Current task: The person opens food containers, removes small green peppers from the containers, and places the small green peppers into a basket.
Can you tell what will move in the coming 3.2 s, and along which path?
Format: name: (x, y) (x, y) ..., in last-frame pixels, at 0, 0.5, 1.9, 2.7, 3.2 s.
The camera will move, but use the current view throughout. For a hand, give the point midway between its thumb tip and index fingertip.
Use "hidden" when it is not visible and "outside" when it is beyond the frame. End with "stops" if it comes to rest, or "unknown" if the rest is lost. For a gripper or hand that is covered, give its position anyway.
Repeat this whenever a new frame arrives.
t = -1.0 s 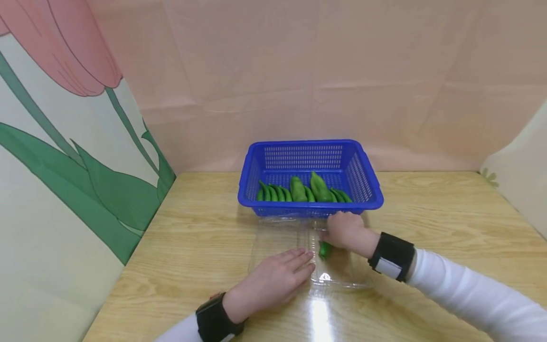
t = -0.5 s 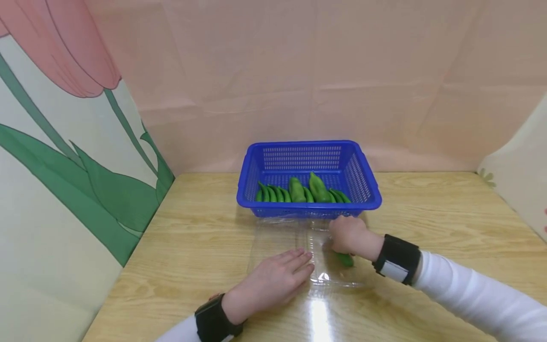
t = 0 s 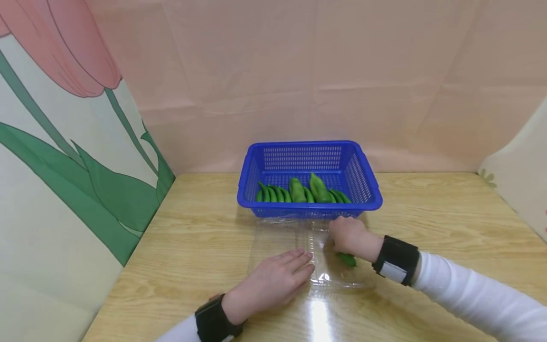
small green pepper: (343, 255) (341, 253) (341, 236) (342, 194) (345, 178)
right hand: (351, 244) (349, 251) (352, 233) (353, 191) (357, 176)

